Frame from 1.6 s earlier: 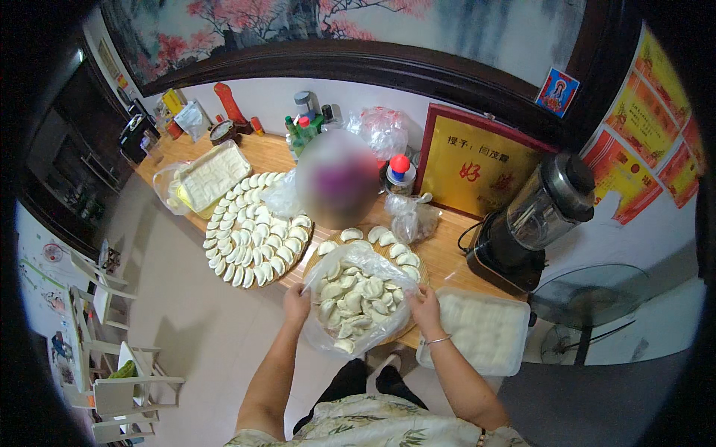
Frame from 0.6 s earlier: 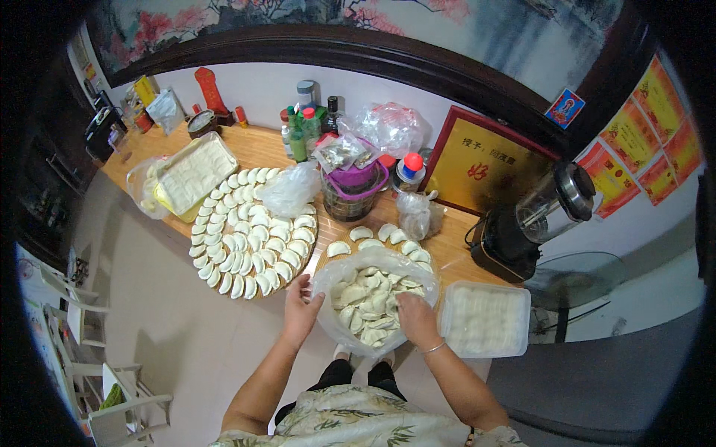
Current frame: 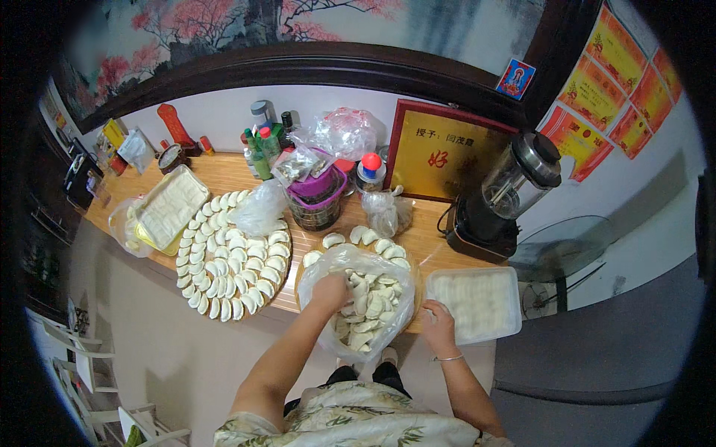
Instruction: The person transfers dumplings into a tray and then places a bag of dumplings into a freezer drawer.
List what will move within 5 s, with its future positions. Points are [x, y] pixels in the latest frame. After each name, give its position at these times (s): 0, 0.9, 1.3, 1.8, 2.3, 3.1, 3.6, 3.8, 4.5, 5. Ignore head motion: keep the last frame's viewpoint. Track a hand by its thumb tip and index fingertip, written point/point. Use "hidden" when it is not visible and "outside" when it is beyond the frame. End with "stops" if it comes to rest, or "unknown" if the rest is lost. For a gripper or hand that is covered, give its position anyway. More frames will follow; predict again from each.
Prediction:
left hand: [347, 289]/[343, 284] [308, 301]/[307, 297] [292, 297]/[292, 295] [277, 272]/[270, 272] [301, 277]/[295, 251] [335, 332]/[305, 278] [339, 296]/[335, 287] [345, 290]/[343, 283] [377, 307]/[354, 276] [362, 290]/[357, 285]
right hand: [425, 313]/[425, 306] [401, 295]/[408, 290] [413, 280]/[411, 283] [432, 263]/[432, 269] [438, 268]/[433, 264] [404, 327]/[419, 281] [383, 287]/[383, 278] [374, 281]/[375, 275] [364, 269]/[360, 267] [389, 279]/[377, 260]

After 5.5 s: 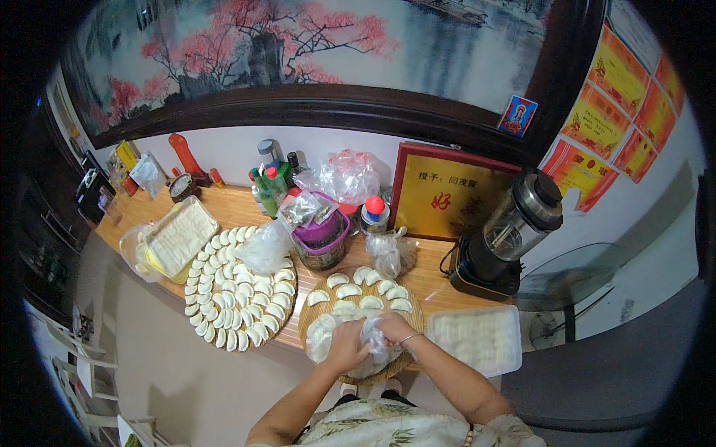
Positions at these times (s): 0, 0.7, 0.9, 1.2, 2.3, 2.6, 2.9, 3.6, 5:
clear plastic bag of dumplings: [355, 343] [356, 346] [354, 344] [352, 341] [549, 436] outside outside outside [594, 383]
gray freezer door with recessed handle: [604, 374] [604, 374] [604, 374] [604, 374] [604, 374] [604, 374] hidden [677, 339] [668, 224]
left hand: [370, 343]/[366, 320] [363, 339]/[373, 328] [357, 337]/[364, 324] [362, 348]/[366, 340] [556, 394]/[555, 393] [584, 418]/[586, 413] [613, 408]/[615, 406] [609, 399]/[611, 395] [597, 375]/[604, 364]
right hand: [374, 324]/[374, 331] [381, 345]/[386, 333] [367, 346]/[377, 317] [358, 351]/[362, 318] outside/[561, 439] outside outside outside [598, 390]/[599, 387]

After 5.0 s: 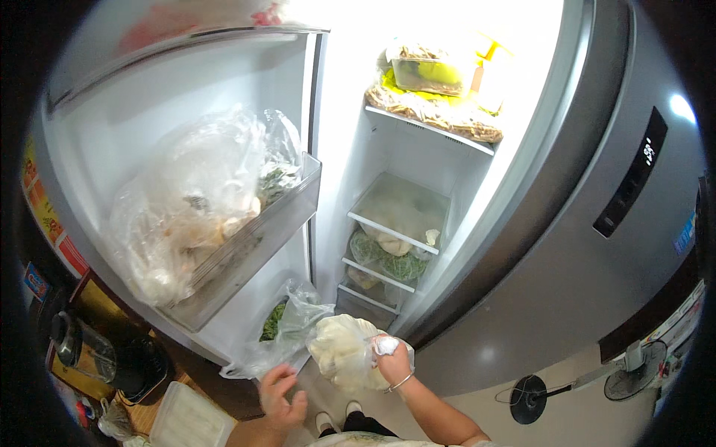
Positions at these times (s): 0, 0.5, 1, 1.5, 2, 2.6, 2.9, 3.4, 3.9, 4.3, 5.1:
clear plastic bag of dumplings: [351, 352] [367, 339] [368, 309] [384, 231] [395, 196] [409, 204] [400, 202] [401, 203] [398, 208] [396, 202] [391, 207]
left hand: [298, 391]/[288, 377] [309, 346]/[313, 346] [336, 306]/[355, 302] [345, 231]/[368, 228] [371, 208]/[376, 208] [401, 194]/[397, 182] [387, 198]/[387, 197] [402, 200]/[404, 201] [355, 198]/[363, 191] [360, 195]/[370, 188] [363, 197]/[370, 196]
right hand: [371, 348]/[368, 344] [376, 340]/[373, 336] [382, 304]/[380, 305] [401, 211]/[398, 207] [408, 180]/[416, 174] [438, 212]/[440, 207] [410, 195]/[422, 194] [421, 201]/[418, 198] [438, 227]/[432, 227] [409, 202]/[420, 192] [400, 185]/[405, 182]

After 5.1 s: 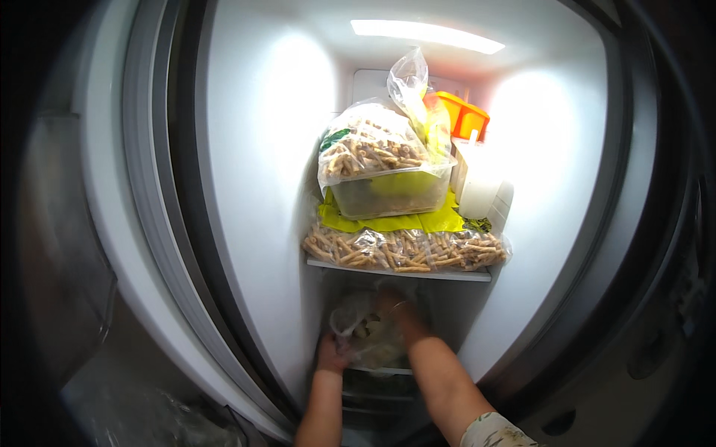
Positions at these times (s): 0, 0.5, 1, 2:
clear plastic bag of dumplings: [368, 326] [377, 328] [384, 326] [376, 330]
left hand: [334, 325]/[341, 324] [347, 335]/[336, 323] [370, 308]/[368, 295] [359, 308]/[357, 304]
right hand: [372, 296]/[376, 289] [395, 284]/[394, 283] [416, 349]/[425, 344] [389, 315]/[391, 306]

